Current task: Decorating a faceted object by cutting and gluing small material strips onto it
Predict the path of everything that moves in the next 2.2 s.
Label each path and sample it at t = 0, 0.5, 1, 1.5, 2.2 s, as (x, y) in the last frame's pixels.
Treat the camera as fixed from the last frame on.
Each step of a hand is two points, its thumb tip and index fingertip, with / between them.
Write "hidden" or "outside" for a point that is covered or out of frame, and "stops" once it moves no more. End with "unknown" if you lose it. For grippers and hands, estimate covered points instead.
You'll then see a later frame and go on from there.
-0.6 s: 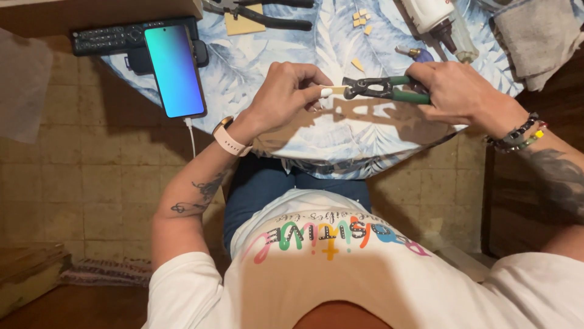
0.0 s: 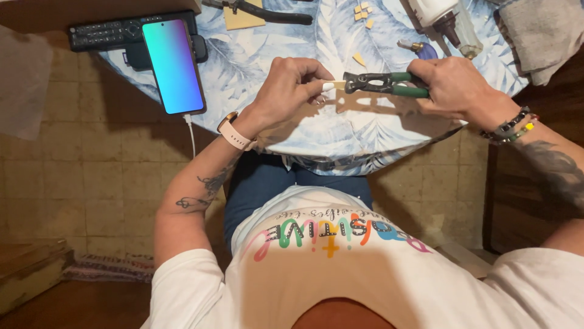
green-handled tile nippers: (383, 84) (423, 73) (447, 92) (460, 114) (468, 121)
yellow tile strip: (334, 85) (310, 85) (286, 84) stops
left hand: (323, 84)/(332, 88) (297, 74)/(294, 69) (335, 107)/(334, 100) (400, 99)/(393, 89) (318, 49)/(309, 34)
right hand: (415, 88)/(422, 87) (430, 100)/(428, 98) (416, 117)/(406, 118) (427, 140)/(419, 137) (430, 142)/(420, 135)

